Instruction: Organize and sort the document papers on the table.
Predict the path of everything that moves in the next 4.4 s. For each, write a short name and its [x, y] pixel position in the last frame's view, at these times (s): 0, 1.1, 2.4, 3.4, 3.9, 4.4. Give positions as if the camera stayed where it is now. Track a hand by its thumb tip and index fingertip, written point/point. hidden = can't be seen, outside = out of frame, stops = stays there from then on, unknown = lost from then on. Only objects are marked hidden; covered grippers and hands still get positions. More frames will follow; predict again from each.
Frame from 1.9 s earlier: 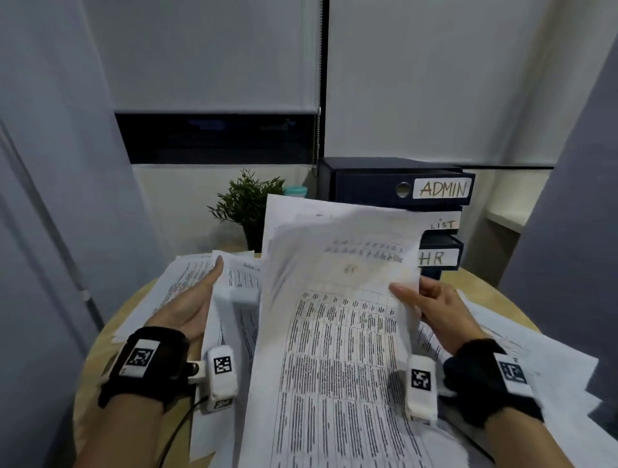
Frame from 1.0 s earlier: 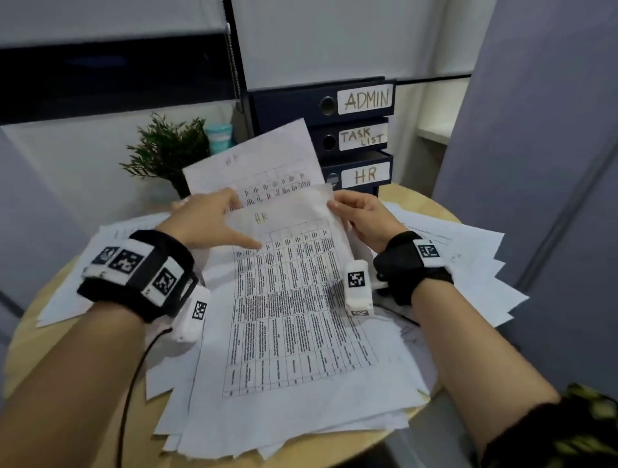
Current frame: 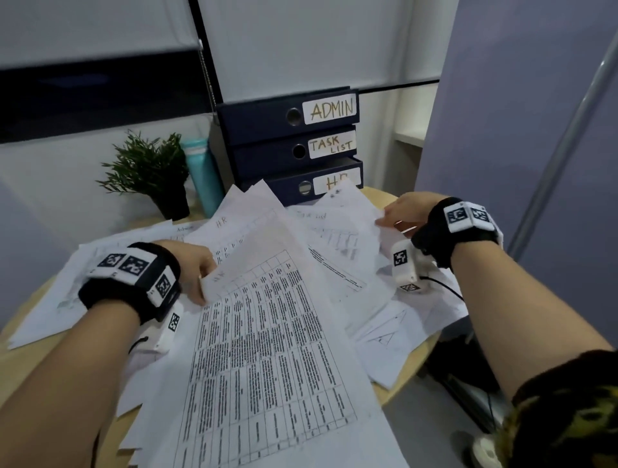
HR papers bunch: [259, 338] [259, 304] [247, 240] [245, 169] [237, 142] [10, 8]
single HR sheet: [355, 217] [318, 99] [246, 254] [249, 188] [245, 164] [19, 16]
left hand: [202, 306]/[208, 296] [219, 253]/[196, 243] [192, 196]/[191, 186] [228, 204]/[176, 164] [220, 184]/[210, 180] outside
right hand: [378, 223]/[386, 225] [392, 87]/[399, 100] [278, 199]/[318, 162] [270, 233]/[273, 216] [256, 179]/[253, 168] [116, 97]/[111, 84]

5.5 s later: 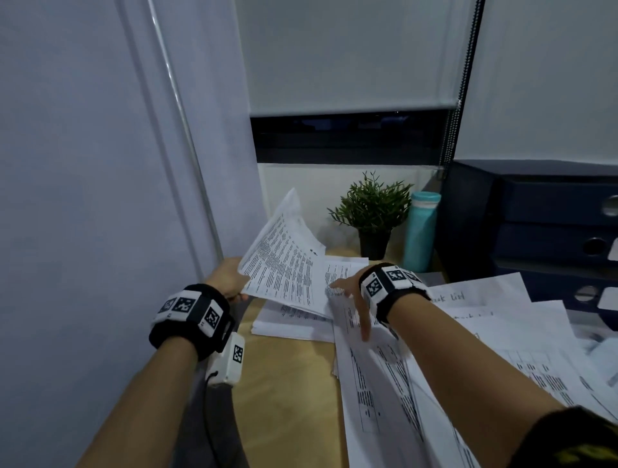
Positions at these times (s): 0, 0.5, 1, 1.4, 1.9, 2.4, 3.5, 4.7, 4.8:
HR papers bunch: [288, 265] [281, 266] [298, 276] [314, 291] [328, 298] [317, 290] [275, 309] [290, 316] [291, 317]
single HR sheet: [288, 265] [281, 266] [298, 276] [314, 291] [328, 298] [317, 290] [275, 309] [290, 316] [291, 317]
left hand: [250, 275]/[260, 270] [251, 276]/[259, 276] [267, 284]/[272, 282] [279, 308]/[284, 309] [300, 301]/[284, 299] [273, 296]/[265, 292] [235, 312]/[231, 303] unknown
right hand: [358, 341]/[331, 290] [328, 322]/[333, 317] [338, 314]/[352, 303] [372, 284]/[371, 280] [368, 286]/[369, 288] [367, 294]/[368, 294] [355, 343]/[363, 304] unknown

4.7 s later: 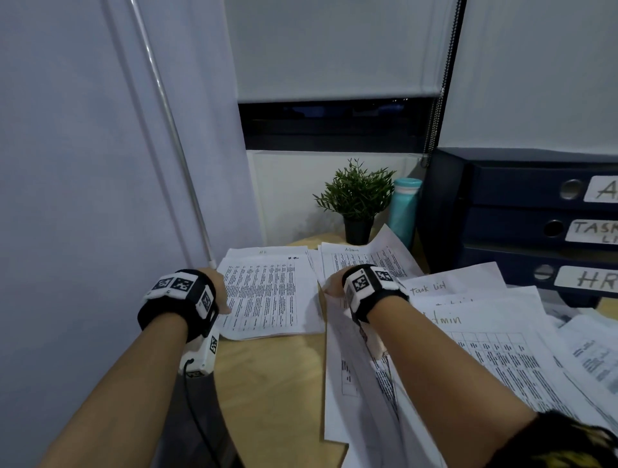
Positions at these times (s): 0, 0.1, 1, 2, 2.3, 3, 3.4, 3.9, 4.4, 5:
HR papers bunch: [269, 294] [271, 295] [260, 326] stops
single HR sheet: [269, 294] [271, 295] [260, 326] stops
Task List papers bunch: [454, 284] [454, 284] [443, 281] [399, 242] [392, 230] [350, 235] [396, 197] [408, 201] [400, 199] [412, 190]
Admin papers bunch: [502, 367] [502, 367] [491, 408] [490, 341] [484, 351] [478, 324] [461, 343] [446, 356] [447, 361] [451, 363]

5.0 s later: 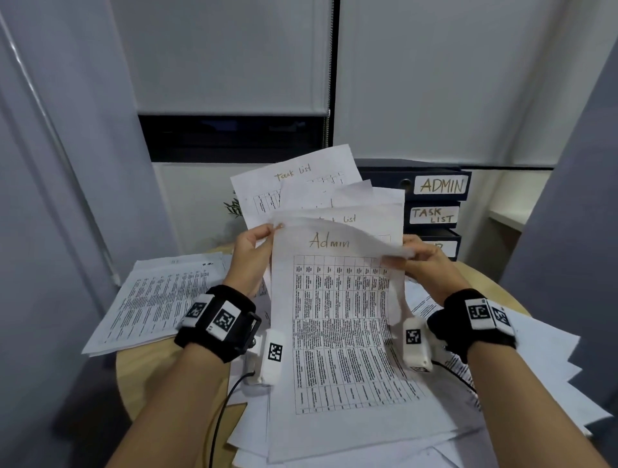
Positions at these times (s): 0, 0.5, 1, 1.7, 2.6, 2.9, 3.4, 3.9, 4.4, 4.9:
Task List papers bunch: [304, 193] [313, 205] [320, 203] [326, 225] [327, 219] [313, 227] [328, 223] [323, 220] [250, 205] [195, 335]
Admin papers bunch: [343, 330] [347, 338] [346, 341] [374, 348] [365, 331] [354, 321] [362, 327] [357, 322] [344, 301] [326, 330]
left hand: [282, 227]/[290, 230] [301, 241]/[297, 231] [327, 276]/[317, 236] [322, 270]/[311, 258] [314, 184]/[280, 162] [281, 193]/[280, 191] [291, 173]/[272, 162] [286, 180]/[286, 197] [224, 194]/[201, 166] [148, 318]/[147, 266]
right hand: [384, 261]/[385, 258] [383, 265]/[384, 241] [363, 276]/[368, 234] [428, 280]/[412, 266] [374, 179]/[371, 181] [366, 202]/[384, 179] [369, 196]/[376, 192] [367, 203]/[370, 206] [364, 202]/[363, 210] [349, 264]/[364, 266]

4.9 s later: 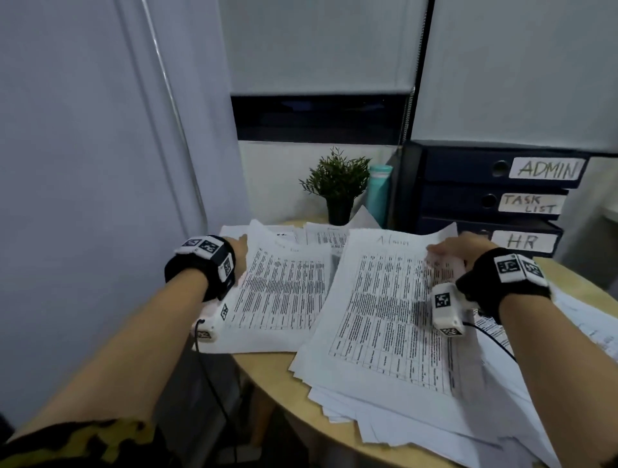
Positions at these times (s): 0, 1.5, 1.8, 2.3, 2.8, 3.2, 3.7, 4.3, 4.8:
Task List papers bunch: [275, 290] [295, 306] stops
Admin papers bunch: [391, 309] [308, 178] [293, 190] [266, 185] [279, 195] [276, 169] [296, 110] [308, 117] [296, 101]
Admin papers bunch: hidden [396, 325] [396, 325] [386, 304] [419, 208] [441, 129] [392, 190] [391, 203] [389, 211]
left hand: [237, 271]/[237, 227] [283, 183]/[277, 181] [277, 204]/[269, 208] [268, 222]/[275, 225] [273, 227]/[279, 226] [265, 187]/[239, 171] [307, 138]/[327, 148] [329, 142]/[325, 182] [314, 142]/[328, 162]
right hand: [422, 246]/[438, 251] [373, 217]/[386, 223] [387, 278]/[409, 262] [393, 268]/[389, 252] [469, 153]/[480, 154] [517, 51]/[525, 52] [446, 108]/[452, 112] [471, 136]/[468, 125] [473, 160]/[470, 161]

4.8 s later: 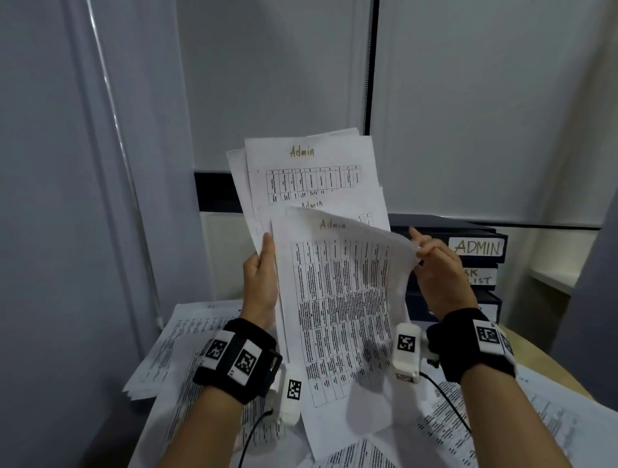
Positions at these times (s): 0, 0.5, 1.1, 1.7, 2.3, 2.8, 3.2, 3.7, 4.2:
Admin papers bunch: [253, 198] [258, 200] [334, 234] [369, 267] [349, 274] [324, 212] [307, 248] [318, 311] [306, 324]
Admin papers bunch: [343, 309] [352, 330] [347, 265] [372, 290] [350, 283] [325, 217] [307, 249] [318, 311] [306, 324]
left hand: [271, 233]/[285, 251] [279, 236]/[299, 252] [317, 233]/[315, 235] [362, 235]/[336, 218] [345, 271]/[303, 268] [308, 224]/[290, 226] [291, 260]/[259, 237] [280, 324]/[289, 314] [289, 356]/[274, 341]
right hand: [414, 248]/[412, 249] [423, 245]/[414, 243] [413, 237]/[431, 208] [397, 241]/[400, 229] [361, 278]/[359, 271] [354, 266]/[348, 258] [351, 272]/[347, 274] [352, 326]/[348, 325] [341, 336]/[349, 337]

